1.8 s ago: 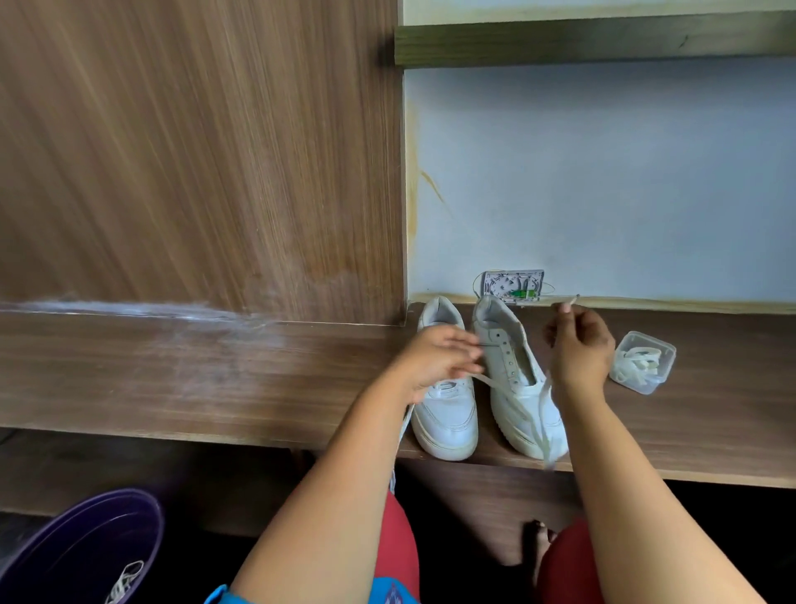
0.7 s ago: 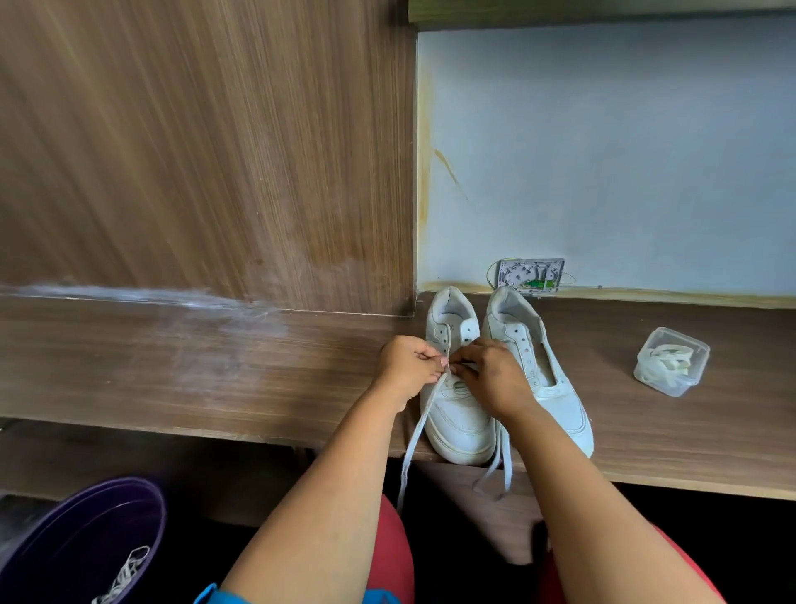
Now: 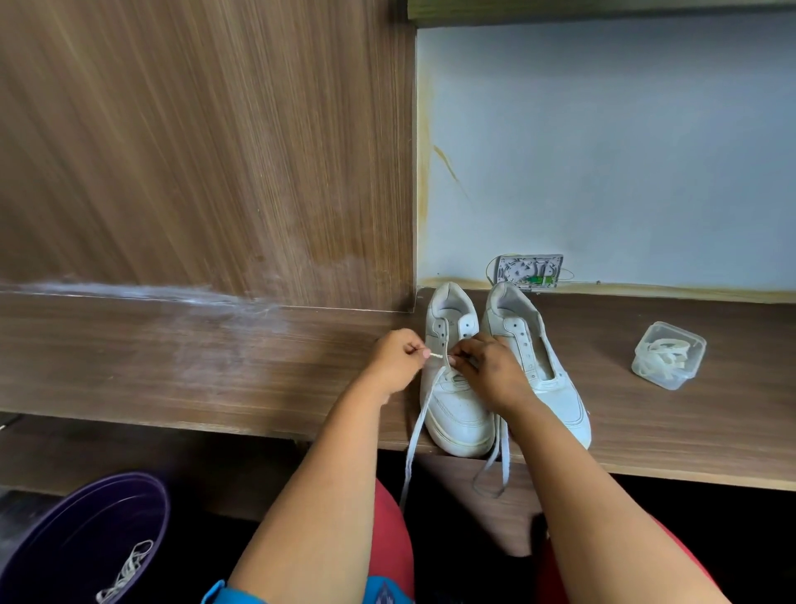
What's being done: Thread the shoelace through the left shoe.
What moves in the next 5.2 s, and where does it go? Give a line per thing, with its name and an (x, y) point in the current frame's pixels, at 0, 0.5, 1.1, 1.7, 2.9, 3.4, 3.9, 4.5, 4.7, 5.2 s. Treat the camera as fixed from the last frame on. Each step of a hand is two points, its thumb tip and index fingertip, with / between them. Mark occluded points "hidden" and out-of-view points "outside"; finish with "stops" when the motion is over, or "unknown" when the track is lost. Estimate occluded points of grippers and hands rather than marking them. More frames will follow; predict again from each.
left hand: (423, 356)/(424, 359) (432, 352)/(430, 356) (392, 336)/(392, 342) (363, 323)/(362, 332) (442, 362)/(434, 360) (431, 361)/(430, 359) (436, 349)/(443, 367) (443, 361)/(437, 368) (439, 362)/(438, 359) (438, 354)/(438, 356)
right hand: (450, 359)/(451, 358) (450, 356)/(450, 357) (452, 355)/(452, 360) (452, 356)/(454, 362) (485, 348)/(470, 350) (456, 358)/(455, 357) (452, 353)/(454, 360) (453, 361)/(450, 358) (451, 360)/(449, 360) (453, 349)/(450, 355)

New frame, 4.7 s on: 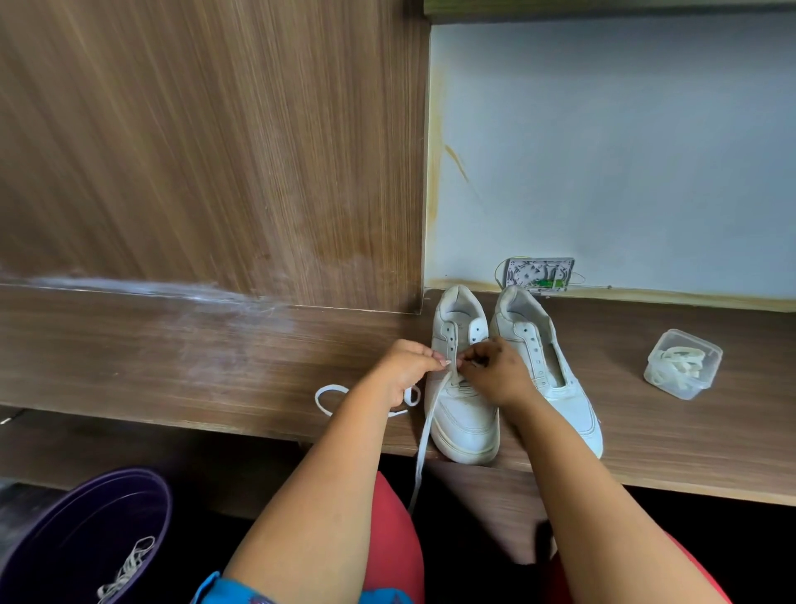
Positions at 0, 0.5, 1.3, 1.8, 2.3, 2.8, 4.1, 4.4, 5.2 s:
white shoelace: (445, 377) (448, 375) (450, 369) (455, 379) (435, 381) (452, 345) (469, 345) (450, 375) (420, 372)
left hand: (447, 366)/(446, 363) (446, 357)/(446, 360) (443, 362)/(426, 354) (442, 391)/(438, 399) (444, 348)/(452, 370) (443, 334)/(445, 360) (449, 328)/(449, 349) (401, 287)/(402, 307) (412, 308)/(414, 290)
right hand: (459, 364)/(457, 364) (461, 353)/(457, 359) (488, 359)/(470, 355) (492, 375)/(467, 369) (448, 373)/(443, 361) (490, 347)/(480, 346) (507, 356)/(500, 369) (409, 416)/(396, 422) (417, 386)/(410, 372)

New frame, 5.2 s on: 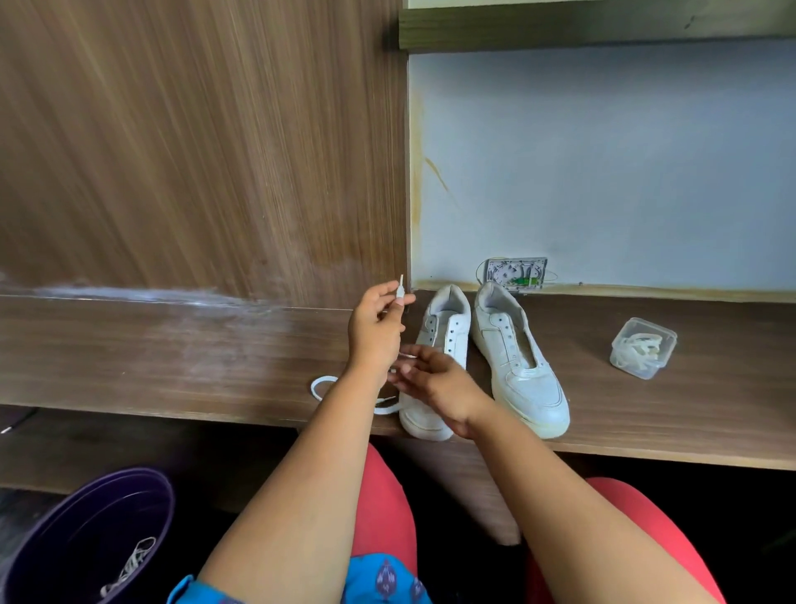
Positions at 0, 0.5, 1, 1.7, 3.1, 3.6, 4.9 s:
white shoelace: (405, 356) (431, 367) (433, 359) (437, 373) (430, 366) (437, 361) (437, 358)
left hand: (397, 299)/(398, 284) (441, 338)/(441, 337) (419, 341)/(428, 351) (435, 350)/(445, 349) (376, 317)/(380, 316) (390, 310)/(402, 308) (397, 317)/(401, 320)
right hand: (403, 369)/(396, 357) (448, 340)/(442, 333) (477, 340)/(473, 339) (456, 353)/(456, 348) (478, 347)/(455, 343) stops

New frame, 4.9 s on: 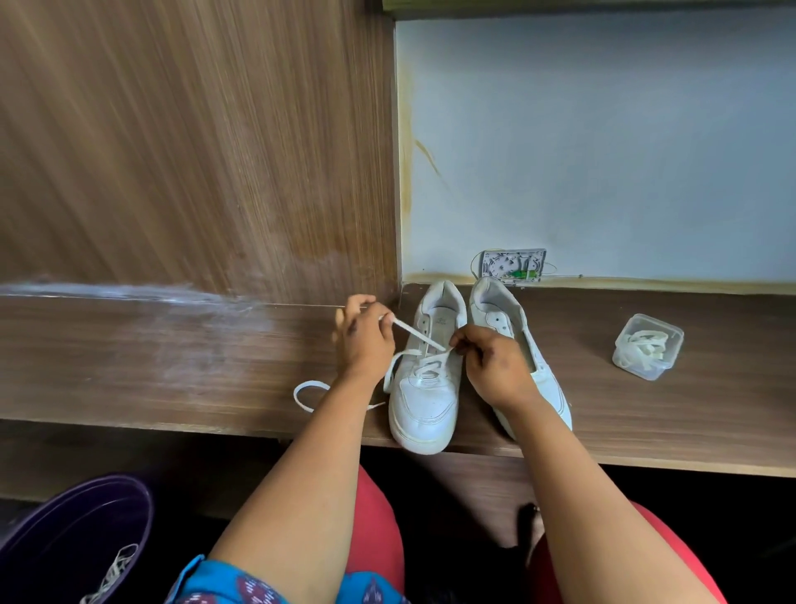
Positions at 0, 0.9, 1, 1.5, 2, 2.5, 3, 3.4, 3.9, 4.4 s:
white shoelace: (429, 361) (431, 360) (430, 360) (428, 356) (428, 340) (432, 346) (432, 358) (436, 360) (428, 357) (423, 358)
left hand: (385, 317)/(389, 320) (415, 331)/(409, 343) (412, 330)/(407, 343) (416, 339)/(411, 361) (414, 322)/(415, 342) (426, 326)/(425, 346) (435, 337)/(432, 352) (429, 324)/(414, 332) (420, 334)/(415, 347) (420, 333)/(416, 345)
right hand: (479, 352)/(453, 347) (407, 400)/(464, 348) (410, 399)/(463, 350) (422, 377)/(451, 331) (443, 342)/(447, 316) (439, 346)/(442, 327) (440, 345)/(434, 323) (455, 341)/(450, 338) (443, 342)/(442, 342) (445, 346)/(439, 341)

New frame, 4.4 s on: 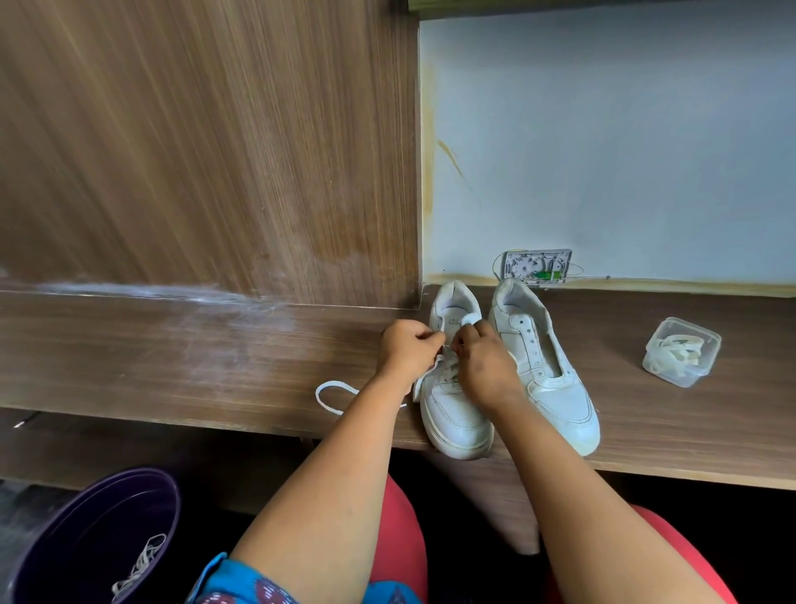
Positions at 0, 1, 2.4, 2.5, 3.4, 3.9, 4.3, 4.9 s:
white shoelace: (445, 360) (438, 355) (434, 355) (445, 355) (451, 359) (450, 321) (457, 328) (462, 324)
left hand: (442, 335)/(438, 347) (381, 316)/(382, 327) (410, 332)/(402, 328) (446, 337)/(437, 340) (440, 364)/(432, 360) (431, 308)/(438, 307) (443, 316)/(442, 305) (405, 292)/(413, 285)
right hand: (468, 349)/(461, 343) (452, 345)/(454, 352) (456, 347)/(459, 344) (455, 347)/(459, 344) (484, 353)/(468, 339) (473, 344)/(471, 349) (483, 333)/(476, 348) (514, 345)/(514, 362)

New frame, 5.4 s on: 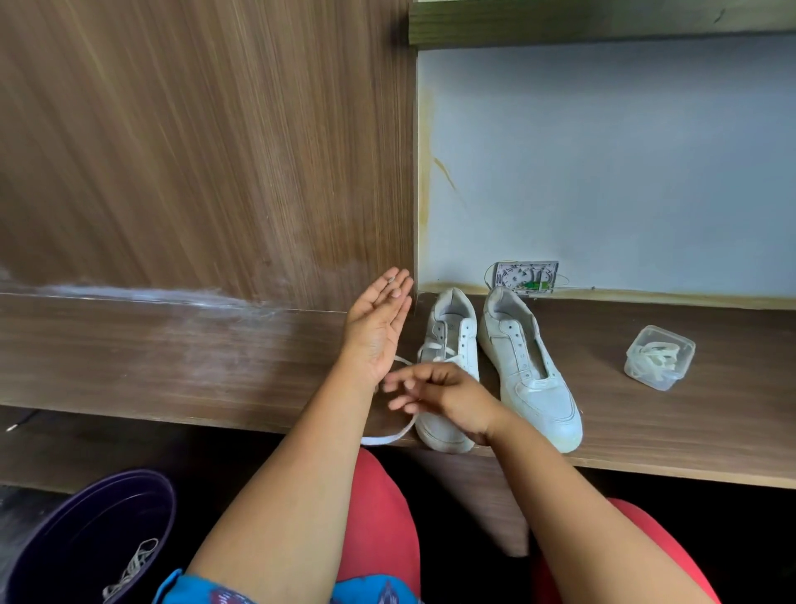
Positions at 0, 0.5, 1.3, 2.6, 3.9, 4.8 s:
white shoelace: (429, 350) (449, 345) (467, 345) (461, 350) (461, 355) (463, 361)
left hand: (401, 297)/(401, 274) (441, 340)/(441, 342) (455, 343)/(453, 343) (448, 339)/(451, 344) (452, 351)/(456, 345) (454, 341)/(453, 346)
right hand: (405, 387)/(387, 383) (459, 348)/(469, 341) (511, 318)/(502, 327) (557, 314)/(553, 315) (482, 339)/(481, 341) (472, 342)/(474, 345)

